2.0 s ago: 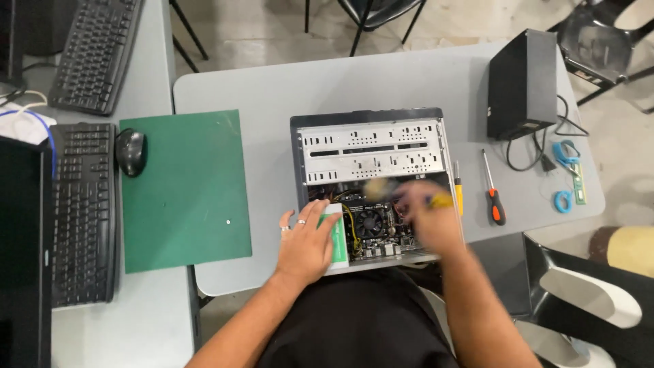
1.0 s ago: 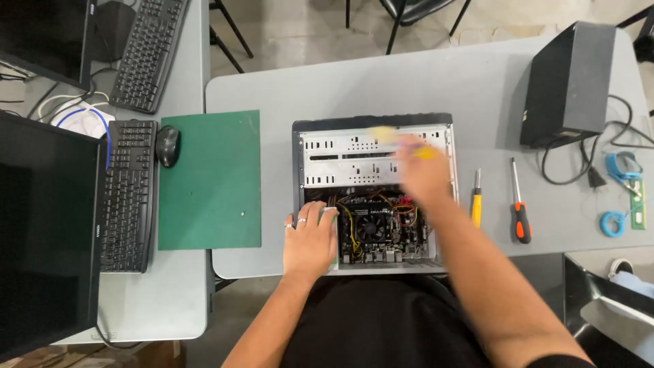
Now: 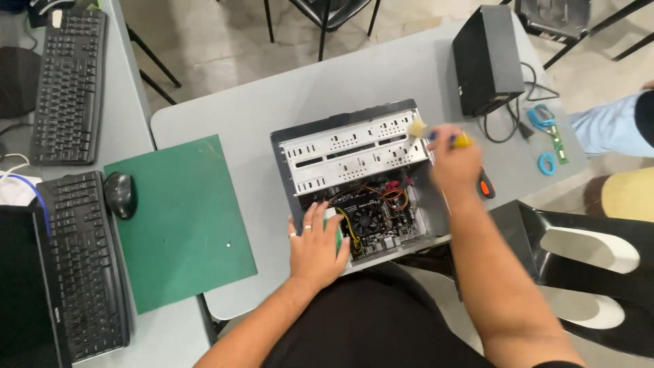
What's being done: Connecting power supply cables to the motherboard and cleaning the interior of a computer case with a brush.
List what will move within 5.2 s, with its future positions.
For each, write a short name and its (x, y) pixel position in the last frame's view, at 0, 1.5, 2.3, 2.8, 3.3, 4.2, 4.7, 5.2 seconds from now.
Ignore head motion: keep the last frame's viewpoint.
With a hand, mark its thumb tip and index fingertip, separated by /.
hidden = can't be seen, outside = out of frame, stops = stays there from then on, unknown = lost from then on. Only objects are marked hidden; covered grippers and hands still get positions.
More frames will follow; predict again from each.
paintbrush with blue and yellow handle: (439, 135) (412, 153) (417, 168) (420, 170) (411, 174) (386, 155) (330, 160) (328, 157)
left hand: (345, 239)/(340, 220) (353, 239)/(340, 206) (351, 234)/(344, 214) (350, 234)/(345, 216) (351, 237)/(344, 219) (310, 222)/(291, 205) (305, 217)/(295, 215) (306, 217)/(295, 220)
right hand: (436, 133)/(427, 148) (403, 164)/(403, 162) (411, 190)/(410, 177) (413, 183)/(410, 178) (403, 169)/(398, 179) (381, 161)/(375, 159) (329, 150)/(318, 162) (327, 150)/(315, 160)

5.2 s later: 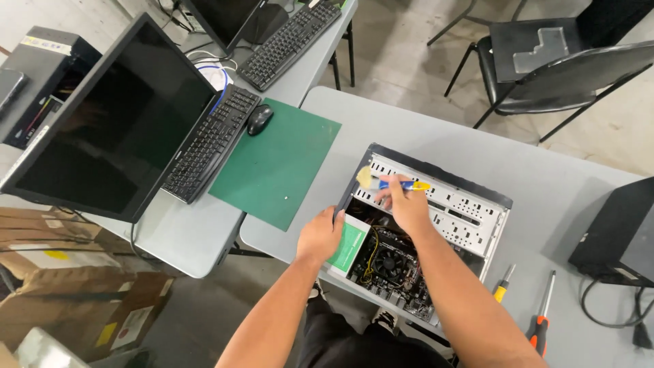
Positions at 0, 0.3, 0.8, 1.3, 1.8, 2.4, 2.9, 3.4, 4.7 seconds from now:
paintbrush with blue and yellow handle: (391, 184) (390, 187) (394, 181) (396, 182) (392, 181) (389, 187) (377, 198) stops
left hand: (341, 212)/(335, 212) (342, 213)/(336, 216) (340, 211)/(337, 213) (343, 220)/(344, 198) (341, 226)/(344, 197) (336, 221)/(343, 201) (364, 159)/(368, 150) (366, 147)/(375, 159) (335, 233)/(330, 213)
right hand: (394, 177)/(381, 179) (391, 181)/(379, 183) (394, 176)/(382, 176) (399, 175)/(385, 181) (392, 176)/(379, 182) (384, 186)/(376, 189) (373, 194)/(367, 201) stops

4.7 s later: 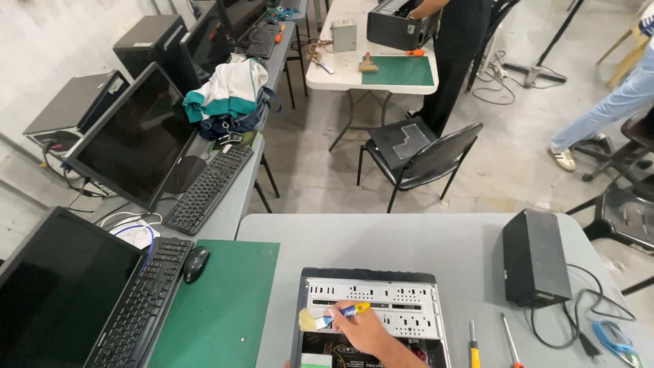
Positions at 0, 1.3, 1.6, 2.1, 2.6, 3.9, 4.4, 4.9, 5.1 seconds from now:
paintbrush with blue and yellow handle: (334, 316) (337, 309) (335, 308) (331, 313) (329, 315) (331, 291) (337, 304) (338, 314) (339, 303)
left hand: (304, 362)/(293, 340) (301, 316)/(298, 306) (300, 318)/(301, 304) (298, 320)/(302, 307) (297, 319)/(298, 307) (306, 311)/(301, 308) stops
right hand: (331, 312)/(325, 318) (336, 306)/(330, 314) (333, 309)/(325, 309) (324, 314)/(322, 327) (325, 315)/(322, 326) (329, 288)/(323, 293) (330, 303)/(325, 300) (335, 309)/(332, 316) (334, 300)/(331, 305)

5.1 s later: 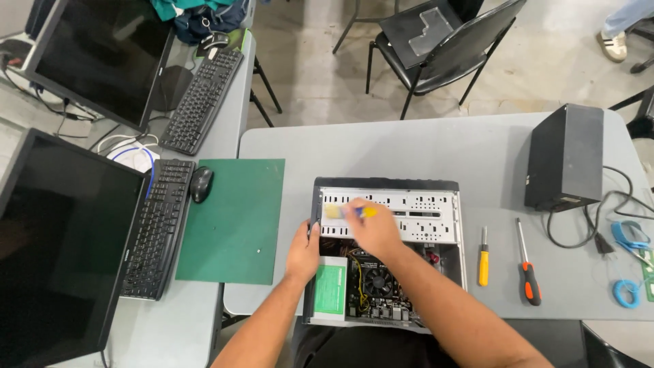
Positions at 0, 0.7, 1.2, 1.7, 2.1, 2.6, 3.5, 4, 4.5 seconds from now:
paintbrush with blue and yellow handle: (350, 212) (443, 203) (322, 208) (449, 203) (341, 202) (434, 203) (400, 207) (452, 214) (331, 214)
right hand: (346, 209)/(342, 215) (444, 203)/(446, 203) (313, 209)/(314, 204) (451, 201)/(448, 214) (331, 201)/(332, 206) (436, 194)/(426, 226) (393, 210)/(390, 215) (453, 212)/(449, 218) (329, 221)/(323, 210)

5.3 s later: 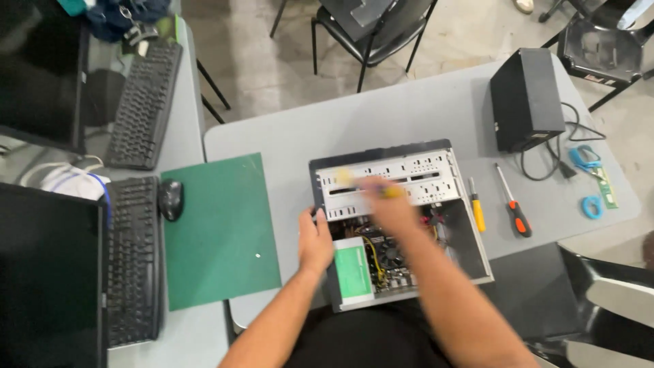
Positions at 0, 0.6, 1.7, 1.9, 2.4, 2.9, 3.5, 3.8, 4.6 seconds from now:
paintbrush with blue and yellow handle: (368, 185) (349, 198) (433, 198) (350, 227) (439, 192) (458, 196) (352, 199) (361, 194) (354, 201)
right hand: (360, 189)/(356, 185) (352, 213)/(343, 198) (421, 199)/(417, 206) (343, 226)/(337, 228) (435, 188)/(431, 206) (452, 197)/(460, 204) (342, 205)/(341, 205) (358, 189)/(351, 196) (348, 196)/(344, 205)

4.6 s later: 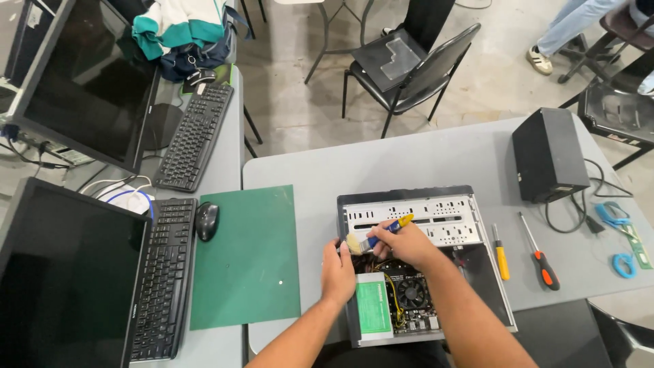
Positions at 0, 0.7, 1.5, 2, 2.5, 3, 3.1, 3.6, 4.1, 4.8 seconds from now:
paintbrush with blue and yellow handle: (379, 234) (498, 219) (464, 240) (466, 234) (465, 238) (468, 245) (473, 263) (486, 285) (496, 347) (395, 322)
left hand: (341, 243)/(339, 241) (342, 243)/(338, 238) (344, 243)/(340, 240) (348, 240)/(339, 238) (350, 239)/(340, 237) (349, 239)/(342, 238) (349, 240)/(340, 238) (357, 242)/(341, 237) (357, 295)/(341, 280) (349, 309)/(342, 294)
right hand: (374, 229)/(370, 238) (499, 212)/(499, 220) (452, 258)/(459, 247) (453, 250)/(461, 240) (453, 258)/(461, 246) (456, 269)/(463, 252) (462, 287)/(468, 270) (475, 281)/(477, 280) (499, 344)/(478, 333) (392, 313)/(384, 326)

